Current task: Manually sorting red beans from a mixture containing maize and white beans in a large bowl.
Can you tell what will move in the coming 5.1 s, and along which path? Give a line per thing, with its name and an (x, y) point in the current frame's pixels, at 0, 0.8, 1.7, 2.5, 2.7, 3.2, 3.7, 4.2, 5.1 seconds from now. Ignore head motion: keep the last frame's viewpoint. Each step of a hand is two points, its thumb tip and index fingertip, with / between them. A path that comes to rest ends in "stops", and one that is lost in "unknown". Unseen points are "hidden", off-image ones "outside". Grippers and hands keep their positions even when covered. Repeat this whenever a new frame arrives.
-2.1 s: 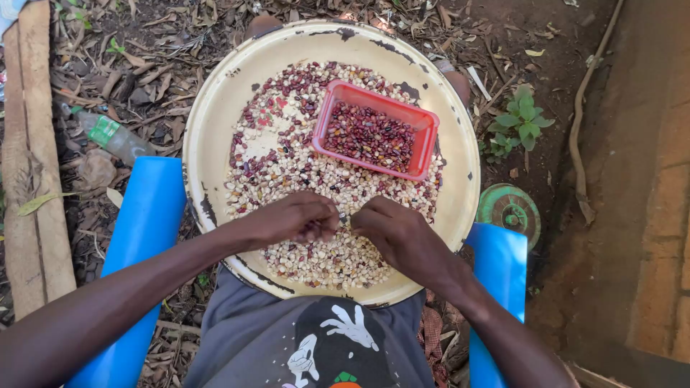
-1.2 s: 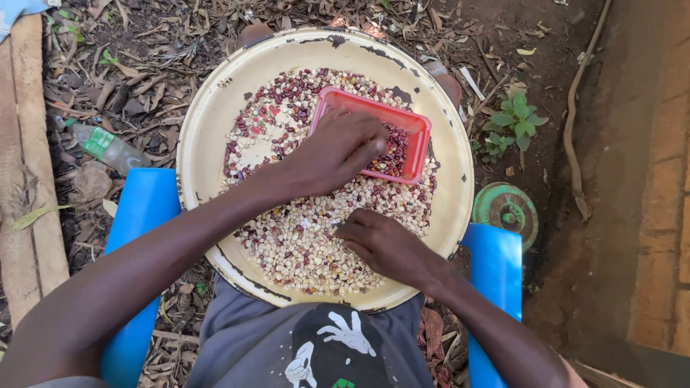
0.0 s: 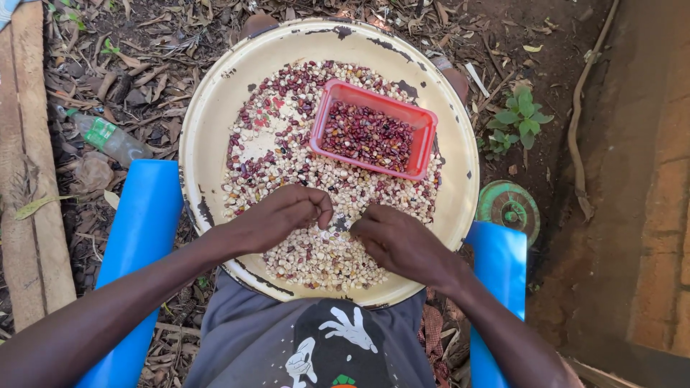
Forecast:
left hand: (309, 209)/(324, 225) (333, 232)/(334, 232) (314, 237)/(315, 247) (329, 210)/(323, 220) (315, 186)/(322, 204) (295, 226)/(294, 220) (304, 223)/(298, 217) (314, 209)/(321, 213) (331, 200)/(325, 196)
right hand: (365, 237)/(356, 238) (384, 241)/(373, 236) (374, 237)/(360, 231) (367, 245)/(355, 244) (362, 246)/(354, 249) (369, 251)/(366, 252) (391, 217)/(379, 204) (362, 208)/(347, 202) (377, 206)/(365, 200)

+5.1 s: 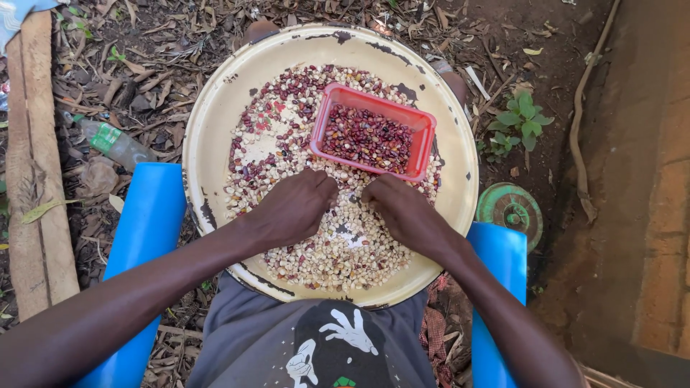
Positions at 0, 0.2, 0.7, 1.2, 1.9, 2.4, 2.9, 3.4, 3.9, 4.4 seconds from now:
left hand: (331, 201)/(326, 197) (328, 180)/(332, 203) (312, 161)/(319, 180) (337, 197)/(347, 216) (417, 120)/(414, 109) (317, 162)/(331, 157) (311, 221)/(320, 215) (292, 206)/(314, 203) (291, 192)/(308, 204) (316, 216)/(313, 215)
right hand: (377, 206)/(365, 200) (375, 235)/(367, 239) (377, 250)/(361, 242) (369, 237)/(358, 232) (358, 225)/(351, 214) (332, 240)/(316, 238) (380, 222)/(370, 207) (360, 231)/(349, 225) (346, 227)/(331, 227) (354, 220)/(349, 223)

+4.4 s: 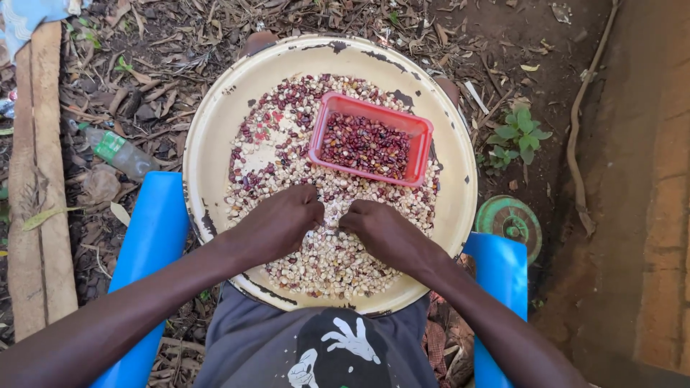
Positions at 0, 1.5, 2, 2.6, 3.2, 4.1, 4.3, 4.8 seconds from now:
left hand: (313, 225)/(311, 224) (318, 239)/(317, 246) (313, 277)/(311, 270) (313, 213)/(316, 233) (297, 262)/(299, 255) (304, 203)/(303, 230) (310, 211)/(309, 235) (322, 226)/(329, 238)
right hand: (351, 229)/(347, 232) (364, 257)/(352, 249) (361, 267)/(350, 266) (353, 261)/(347, 262) (358, 242)/(350, 239) (390, 250)/(384, 236) (383, 248)/(376, 242) (389, 245)/(384, 243)

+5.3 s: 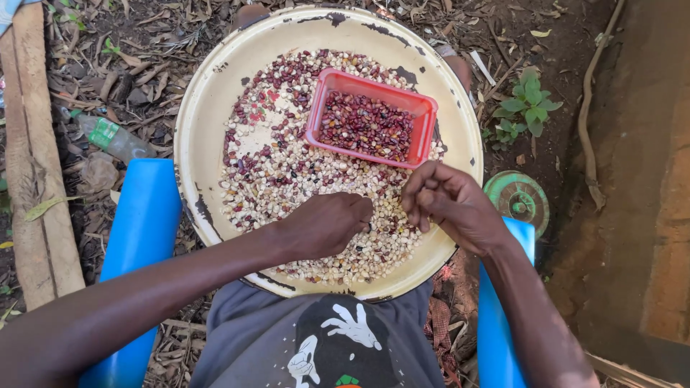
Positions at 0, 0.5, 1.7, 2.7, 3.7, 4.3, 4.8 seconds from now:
left hand: (362, 227)/(359, 219) (335, 202)/(348, 220) (324, 188)/(352, 191) (347, 192)/(364, 215) (338, 228)/(337, 230) (344, 248)/(334, 241) (345, 201)/(347, 226)
right hand: (420, 195)/(410, 189) (370, 238)/(364, 236) (380, 222)/(372, 211) (353, 234)/(337, 227) (388, 217)/(383, 212) (376, 239)/(363, 236) (377, 236)/(366, 234)

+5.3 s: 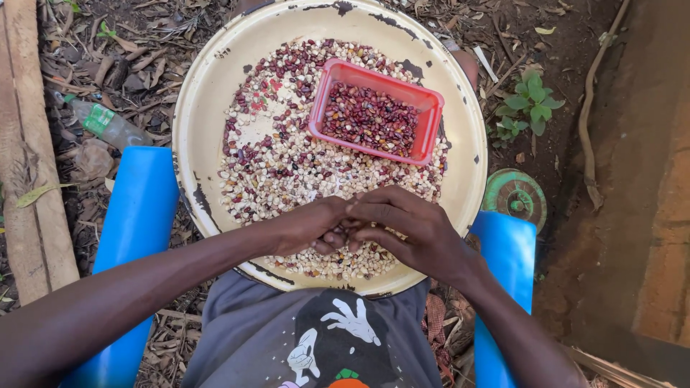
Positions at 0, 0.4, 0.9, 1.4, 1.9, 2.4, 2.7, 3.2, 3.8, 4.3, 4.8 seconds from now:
handful of red beans: (340, 230) hidden hidden hidden (341, 227) (336, 227) hidden hidden hidden hidden (336, 214)
left hand: (360, 204)/(364, 235) (343, 172)/(332, 200) (348, 183)/(340, 212) (348, 187)/(347, 214) (363, 198)/(366, 235) (362, 192)/(365, 229) (361, 197)/(371, 235) (332, 160)/(325, 187) (326, 173)/(328, 195) (334, 191)/(334, 210) (355, 177)/(366, 220)
right hand: (360, 233)/(350, 214) (379, 224)/(369, 220) (383, 225)/(360, 225) (384, 222)/(373, 220) (367, 228)/(354, 224) (356, 232)/(344, 234) (347, 243)/(341, 242) (403, 194)/(399, 181) (356, 210)/(347, 206) (368, 212)/(365, 207) (371, 204)/(355, 184)

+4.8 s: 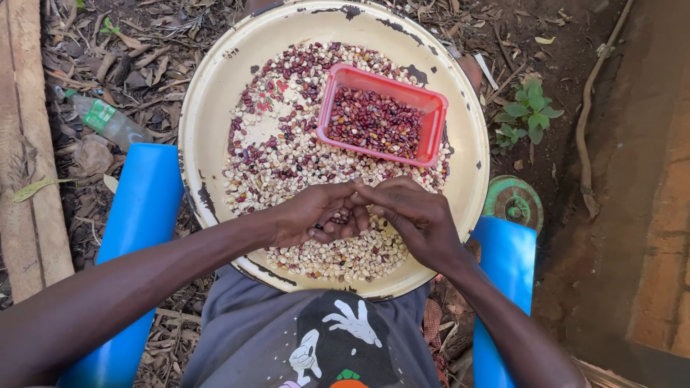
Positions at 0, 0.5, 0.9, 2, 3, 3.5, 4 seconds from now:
left hand: (360, 180)/(370, 222) (339, 171)/(324, 198) (351, 193)/(349, 214) (352, 223)/(345, 223) (348, 244)/(348, 242) (352, 256)/(340, 249) (361, 186)/(366, 211)
right hand: (376, 207)/(361, 187) (373, 209)/(367, 196) (388, 229)/(379, 228) (376, 226)/(373, 222) (385, 218)/(379, 217) (383, 206)/(375, 206) (362, 224)/(348, 216)

